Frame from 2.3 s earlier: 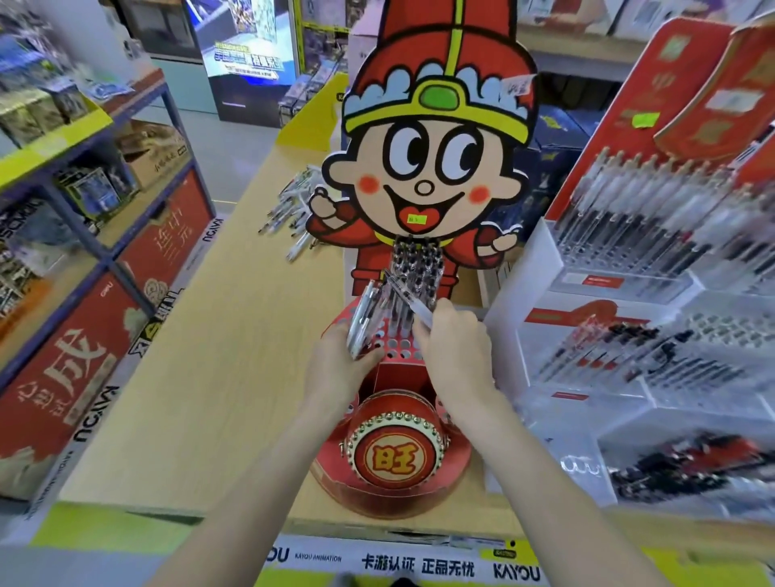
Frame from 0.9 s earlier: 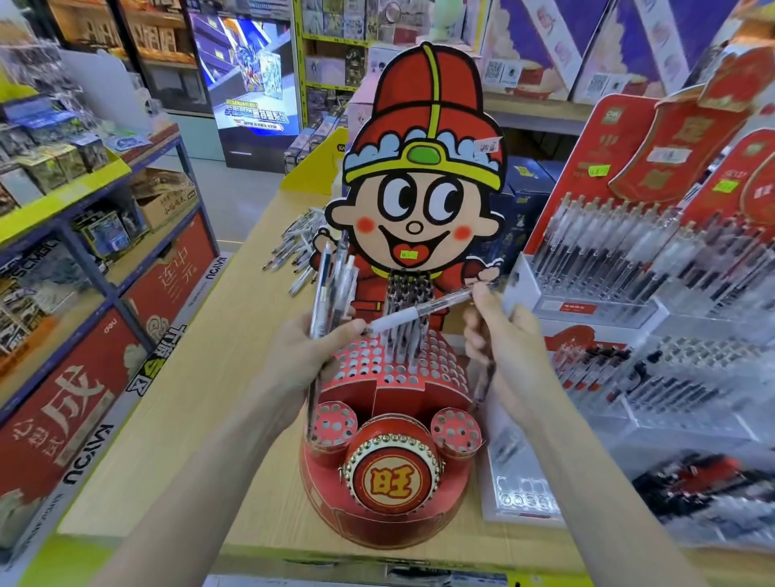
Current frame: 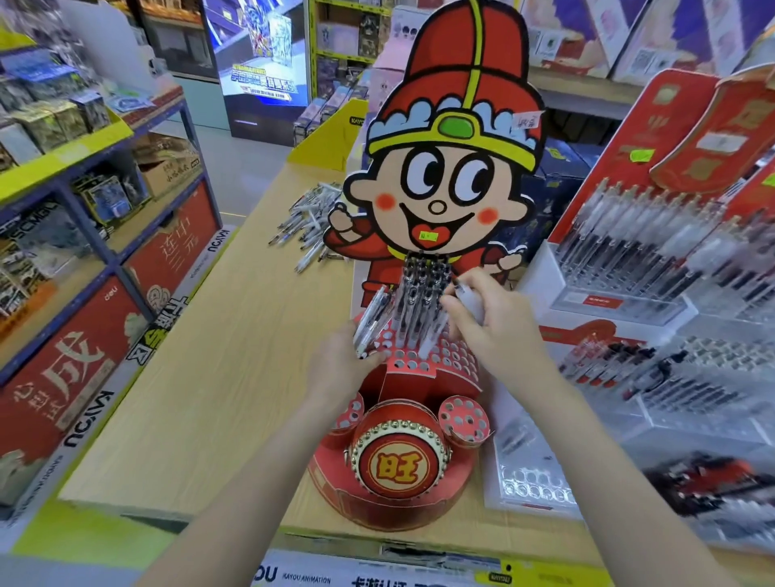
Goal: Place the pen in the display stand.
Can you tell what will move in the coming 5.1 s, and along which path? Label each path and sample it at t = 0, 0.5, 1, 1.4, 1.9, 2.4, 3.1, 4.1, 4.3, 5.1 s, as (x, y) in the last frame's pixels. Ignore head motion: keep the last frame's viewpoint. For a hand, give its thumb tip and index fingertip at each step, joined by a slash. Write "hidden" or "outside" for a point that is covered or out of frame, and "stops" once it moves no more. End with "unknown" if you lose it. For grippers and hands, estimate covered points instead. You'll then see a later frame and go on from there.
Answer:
first bunch of pens: (372, 321) (371, 323) (371, 324) (372, 322) (369, 279) (340, 260) (356, 322) (362, 324) (348, 321) (433, 277)
clear pen with frosted grip: (470, 303) (436, 315) (446, 303) (439, 295) (464, 370) (440, 325) (420, 332) (412, 323) hidden hidden
clear pen with frosted grip: (436, 327) (414, 332) (421, 330) (424, 330) hidden hidden hidden hidden hidden hidden
left hand: (387, 345)/(362, 318) (389, 347)/(371, 323) (388, 346)/(365, 319) (388, 346)/(367, 325) (403, 300)/(390, 305) (378, 278)/(365, 284) (377, 347)/(357, 341) (376, 350)/(361, 340) (364, 354)/(356, 346) (441, 312)/(438, 318)
right hand: (443, 293)/(450, 298) (413, 310)/(415, 307) (427, 301)/(437, 303) (418, 297)/(434, 309) (415, 329)/(417, 364) (524, 295)/(466, 322) (426, 312)/(428, 304) (406, 313)/(417, 317) (397, 316)/(404, 322) (616, 294)/(608, 305)

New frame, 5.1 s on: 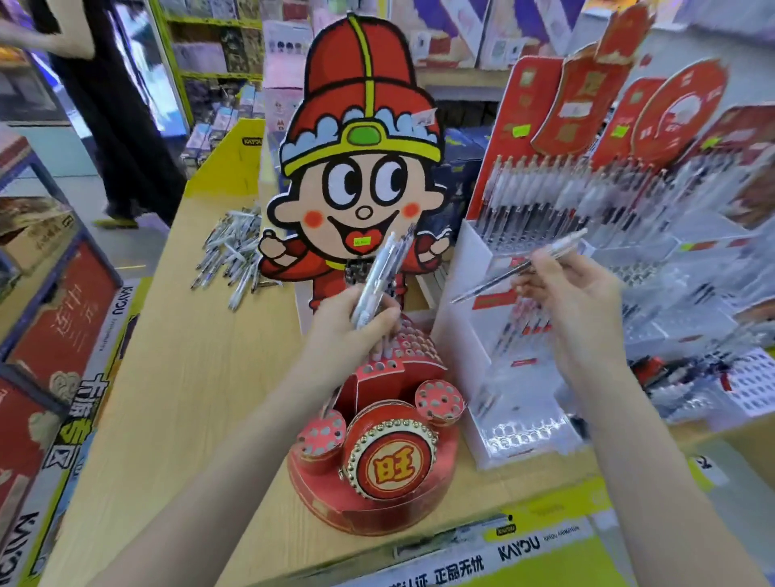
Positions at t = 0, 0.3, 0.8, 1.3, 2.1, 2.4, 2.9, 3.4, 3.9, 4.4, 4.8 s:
first bunch of pens: (380, 278) (488, 233) (485, 230) (496, 222) (362, 270) (298, 348) (329, 348) (318, 332) hidden hidden hidden
white-topped black ink pen: (521, 266) (610, 186) (568, 190) hidden hidden hidden hidden hidden hidden hidden hidden
clear pen with frosted grip: hidden hidden hidden hidden (500, 258) (422, 320) (399, 337) hidden hidden hidden hidden
white-topped black ink pen: hidden hidden hidden hidden hidden hidden hidden hidden (409, 304) (580, 188) (565, 179)
white patterned pen: hidden hidden hidden hidden hidden hidden hidden hidden (375, 294) (496, 226) (493, 234)
left hand: (397, 308)/(396, 314) (496, 257)/(491, 255) (496, 248)/(490, 247) (509, 247)/(508, 247) (386, 284)/(393, 287) (319, 360)/(321, 359) (346, 360)/(339, 352) (351, 359)/(340, 356) (378, 314)/(380, 344) (495, 237)/(477, 260) (490, 245)/(491, 243)
right hand: (534, 251)/(532, 262) (615, 179)/(605, 185) (554, 192)/(565, 210) (550, 198)/(551, 224) (514, 238)/(519, 241) (423, 311)/(440, 324) (394, 329)/(401, 342) (367, 329)/(375, 337) (424, 283)/(421, 283) (599, 166)/(590, 171) (567, 163)/(569, 185)

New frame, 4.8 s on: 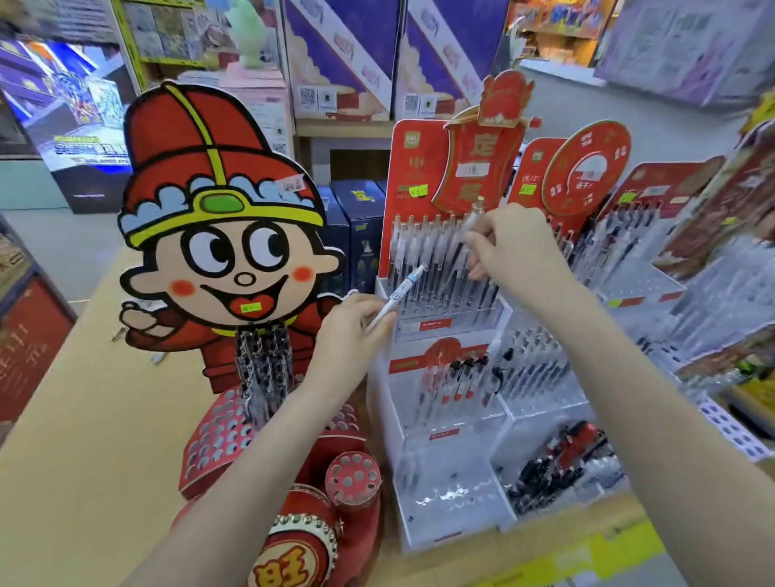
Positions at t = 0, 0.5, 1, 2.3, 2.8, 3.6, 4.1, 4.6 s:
white-topped black ink pen: (466, 242) (454, 253) hidden hidden hidden hidden hidden hidden
white patterned pen: (396, 298) (395, 296) (407, 315) (725, 388) (683, 397) hidden hidden hidden
left hand: (392, 311)/(396, 307) (392, 308)/(396, 303) (406, 331)/(412, 331) (703, 410)/(680, 403) (698, 410)/(682, 397) outside outside (92, 344)/(106, 334)
right hand: (465, 226)/(472, 247) (454, 268)/(451, 282) (422, 291)/(419, 296) (724, 381)/(740, 391) (685, 404)/(688, 404) outside (87, 428)/(114, 413) (153, 349)/(171, 332)

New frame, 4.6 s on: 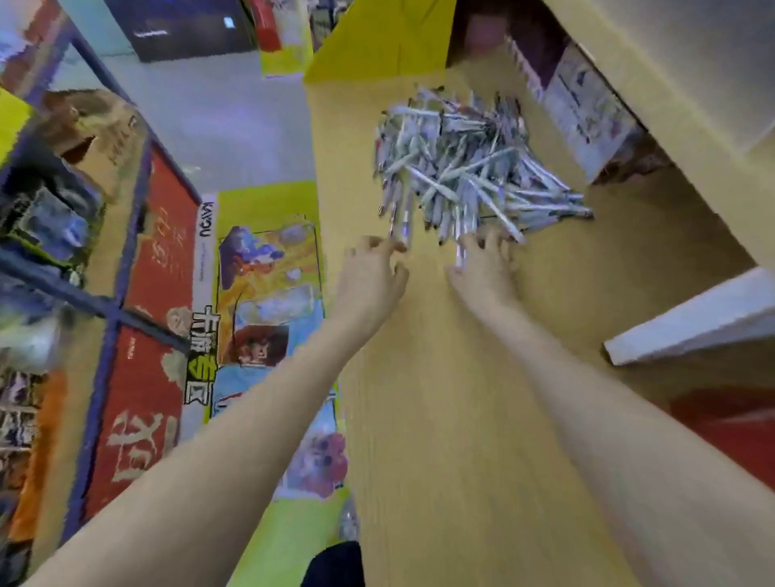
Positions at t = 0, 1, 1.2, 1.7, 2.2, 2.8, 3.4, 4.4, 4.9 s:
second bunch of pens: hidden (411, 241) (405, 230) outside hidden hidden outside outside outside
third bunch of pens: hidden (480, 224) (514, 246) outside hidden hidden outside outside outside
left hand: (395, 264)/(397, 247) (398, 258)/(381, 233) (389, 254)/(390, 241) outside unknown
right hand: (449, 265)/(461, 239) (493, 245)/(499, 234) (488, 258)/(503, 268) outside unknown

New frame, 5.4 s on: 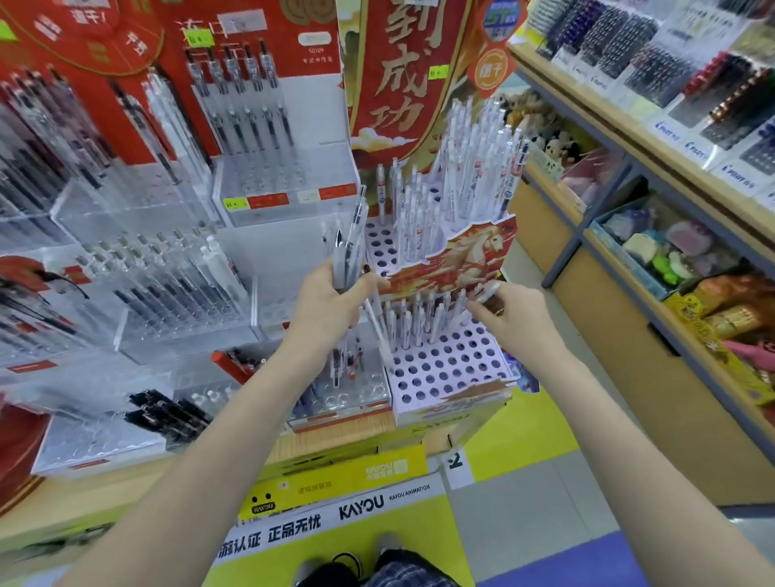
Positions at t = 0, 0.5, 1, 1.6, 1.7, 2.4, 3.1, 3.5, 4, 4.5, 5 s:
second bunch of pens: (349, 252) (353, 263) (353, 263) (352, 268) (347, 264) (403, 271) (381, 291) (382, 292) (395, 326) (311, 309) (173, 307)
white patterned pen: (477, 303) (457, 317) hidden hidden hidden hidden hidden hidden hidden hidden hidden
white pen with silver tip: (378, 333) (374, 343) (378, 340) (403, 326) (409, 312) (462, 348) (481, 305) (472, 307) hidden hidden hidden
clear pen with frosted grip: hidden hidden hidden (489, 324) (488, 317) (484, 291) (471, 286) (460, 305) (467, 270) (481, 228) (303, 196)
slim clear black pen: hidden hidden hidden hidden hidden hidden hidden hidden (430, 300) (393, 265) (134, 251)
left hand: (372, 271)/(377, 278) (380, 276)/(387, 286) (384, 275)/(385, 282) (388, 261)/(397, 269) (378, 254)/(394, 261) (446, 298)/(428, 291) (391, 307)/(385, 312) (394, 309)/(384, 310) (427, 342)/(419, 341) (347, 317)/(348, 322) (209, 314)/(213, 322)
right hand: (467, 299)/(482, 318) (450, 326)/(460, 328) (457, 308)/(460, 311) (481, 323)/(481, 295) (466, 320)/(468, 300) (442, 315)/(437, 314) (482, 297)/(497, 310) (458, 315)/(468, 321) (428, 285)/(442, 305) (429, 248)/(439, 265) (245, 215)/(244, 215)

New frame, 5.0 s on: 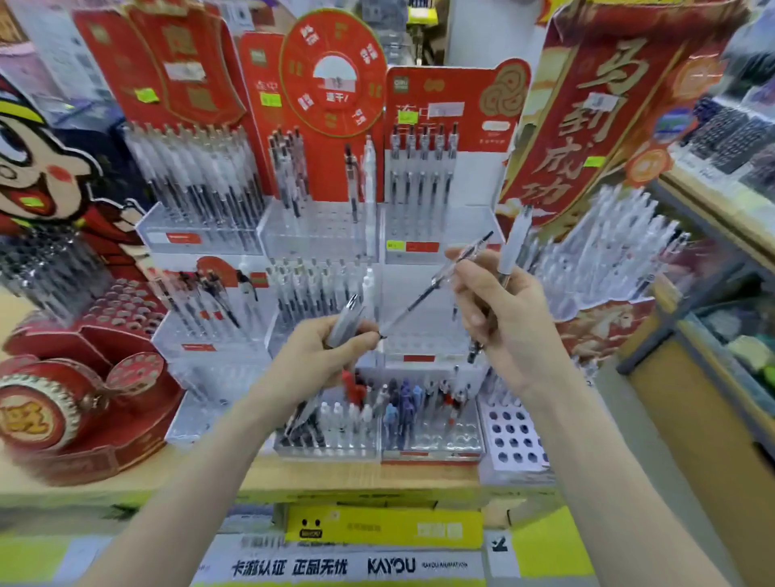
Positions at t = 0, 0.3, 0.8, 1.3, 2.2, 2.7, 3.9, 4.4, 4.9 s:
second bunch of pens: (345, 323) (247, 274) (404, 227) (399, 230) (386, 213) (275, 233) (10, 316) outside outside
clear pen with frosted grip: (509, 257) (411, 275) (491, 111) (493, 114) (492, 170) (366, 187) outside (39, 294) hidden
slim clear black pen: (436, 284) (330, 229) (441, 162) (461, 154) (449, 151) (449, 151) hidden hidden hidden
left hand: (370, 335)/(374, 343) (278, 281)/(276, 297) (400, 229)/(389, 243) (397, 231)/(396, 237) (408, 219)/(409, 217) (318, 219)/(317, 228) (12, 326)/(22, 316) (11, 320)/outside outside
right hand: (454, 263)/(449, 262) (406, 202)/(392, 221) (490, 127)/(491, 138) (489, 133)/(494, 148) (452, 197)/(471, 197) (387, 191)/(377, 170) outside/(20, 288) (19, 290)/(50, 311) outside/(27, 330)

